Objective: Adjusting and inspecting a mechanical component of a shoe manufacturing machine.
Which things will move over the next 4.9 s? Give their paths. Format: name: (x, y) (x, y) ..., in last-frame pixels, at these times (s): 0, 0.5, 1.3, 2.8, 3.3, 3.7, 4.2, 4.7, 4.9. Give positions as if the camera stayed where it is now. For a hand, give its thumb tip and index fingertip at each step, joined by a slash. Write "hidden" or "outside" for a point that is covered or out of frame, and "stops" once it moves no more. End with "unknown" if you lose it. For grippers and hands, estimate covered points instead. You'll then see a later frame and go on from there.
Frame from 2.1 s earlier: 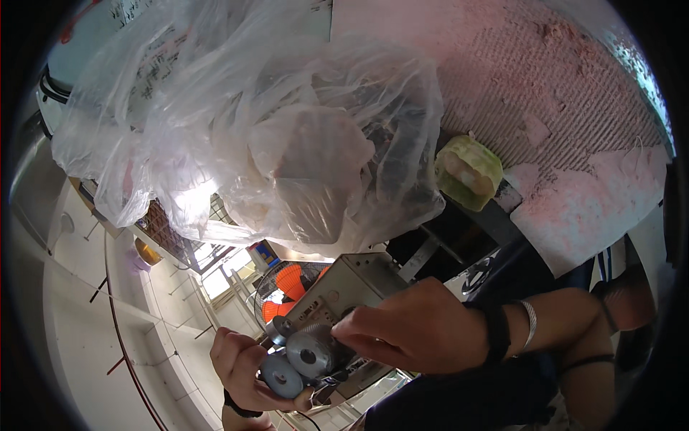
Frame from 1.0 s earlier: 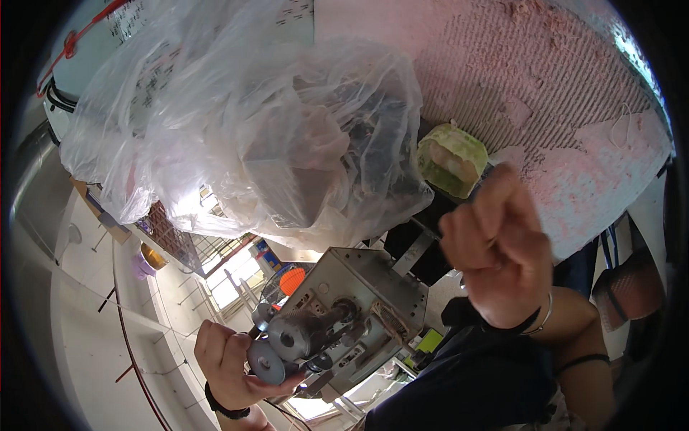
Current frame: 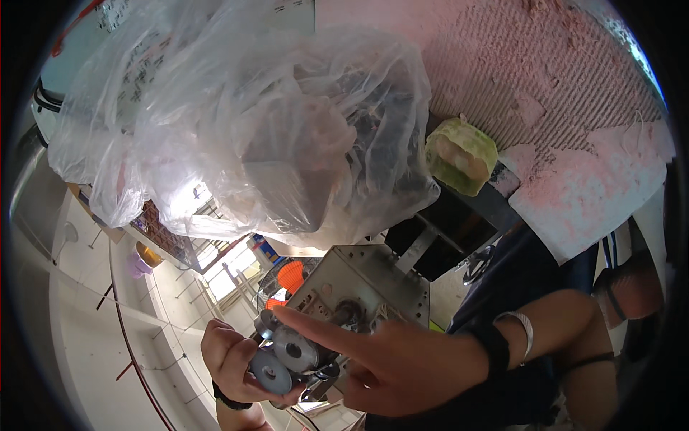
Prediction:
smooth steel roller wheel: (271, 372) (274, 372) (273, 372) (269, 371) (264, 367) (258, 361) (261, 358) (271, 355) (273, 359)
left hand: (308, 387)/(251, 347) (309, 384)/(253, 349) (306, 383)/(253, 344) (304, 383)/(251, 346) (299, 379)/(246, 340) (294, 370)/(228, 345) (281, 378)/(238, 333) (299, 357)/(260, 337) (292, 368)/(267, 334)
right hand: (351, 389)/(303, 303) (358, 379)/(299, 298) (374, 363)/(324, 321) (350, 345)/(307, 318) (389, 397)/(343, 326) (380, 334)/(338, 304) (376, 334)/(323, 297) (368, 342)/(329, 301) (412, 337)/(375, 324)

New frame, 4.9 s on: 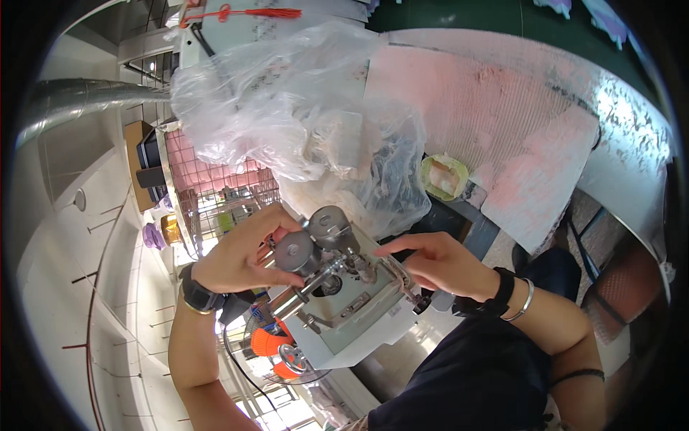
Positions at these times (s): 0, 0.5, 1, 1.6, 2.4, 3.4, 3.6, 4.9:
left hand: (300, 286)/(297, 238) (324, 265)/(294, 230) (276, 261)/(273, 233) (315, 254)/(341, 254) (262, 285)/(268, 285) (313, 358)/(314, 365) (331, 352)/(332, 356) (246, 279)/(251, 275)
right hand: (407, 268)/(379, 256) (356, 275)/(348, 264) (357, 257)/(344, 249) (369, 261)/(360, 254) (412, 224)/(402, 217) (298, 398)/(300, 395) (287, 391)/(284, 386) (476, 264)/(469, 269)

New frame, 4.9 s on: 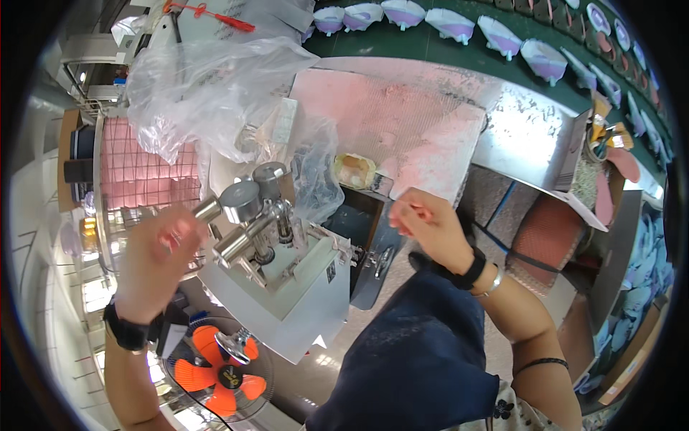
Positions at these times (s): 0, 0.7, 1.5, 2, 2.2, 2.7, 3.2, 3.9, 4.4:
left hand: (187, 230)/(191, 229) (240, 211)/(239, 197) unknown
right hand: (399, 209)/(394, 217) (461, 259)/(453, 268) (455, 295)/(450, 302) (455, 296)/(450, 303) (454, 296)/(449, 303) (353, 283)/(342, 262) (289, 237)/(287, 222) (294, 248)/(301, 242) (298, 240)/(301, 235)

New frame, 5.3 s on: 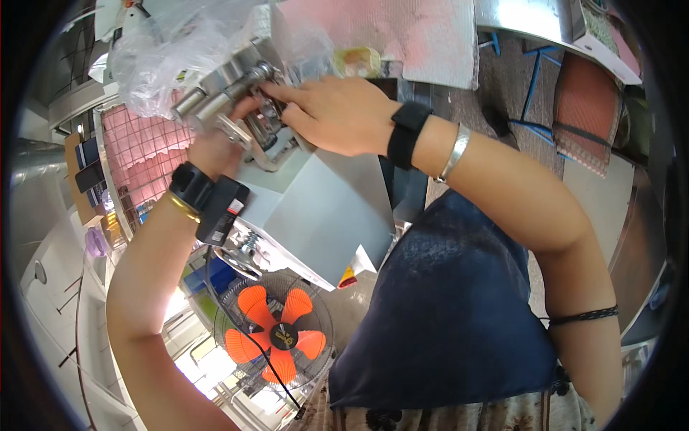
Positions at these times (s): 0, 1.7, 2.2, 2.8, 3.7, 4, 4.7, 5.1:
left hand: (251, 109)/(255, 96) (268, 118)/(261, 102) (256, 142)/(254, 88) (252, 134)/(249, 106) (236, 133)/(235, 114) (240, 131)/(242, 111) (238, 126)/(239, 109) (226, 144)/(234, 130)
right hand: (296, 119)/(279, 96) (352, 90)/(316, 86) (357, 86)/(313, 116) (343, 83)/(303, 98) (345, 82)/(285, 97) (362, 91)/(298, 89) (285, 94)/(277, 85) (298, 106)/(290, 101)

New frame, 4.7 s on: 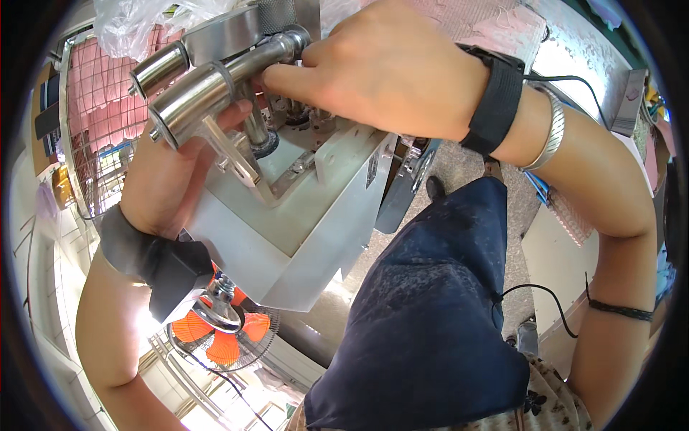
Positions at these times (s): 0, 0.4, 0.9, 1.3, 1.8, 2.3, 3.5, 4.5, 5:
left hand: (228, 110)/(234, 81) (205, 130)/(219, 107) (208, 142)/(226, 122) (217, 141)/(223, 104) (231, 148)/(232, 103) (235, 143)/(235, 138) (248, 149)/(257, 111) (243, 147)/(250, 105) (244, 143)/(251, 106)
right hand: (315, 86)/(306, 66) (324, 106)/(312, 92) (334, 85)/(326, 70) (343, 115)/(284, 112) (372, 74)/(288, 80) (386, 115)/(306, 86) (317, 135)/(296, 86) (299, 118)/(296, 90) (312, 128)/(294, 84)

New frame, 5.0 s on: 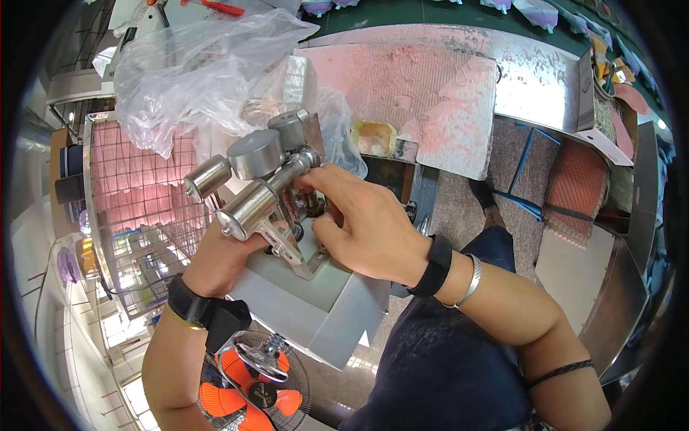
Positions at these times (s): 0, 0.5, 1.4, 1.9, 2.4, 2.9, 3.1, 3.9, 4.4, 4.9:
left hand: (276, 233)/(276, 203) (276, 233)/(275, 202) (275, 228)/(275, 197) (269, 231)/(269, 194) stops
right hand: (328, 218)/(310, 185) (331, 227)/(306, 191) (330, 220)/(312, 186) (331, 223)/(310, 188) (329, 225)/(312, 193) (336, 222)/(315, 198) (328, 222)/(307, 193) (325, 220)/(310, 193) (332, 218)/(315, 189) (325, 221)/(310, 195)

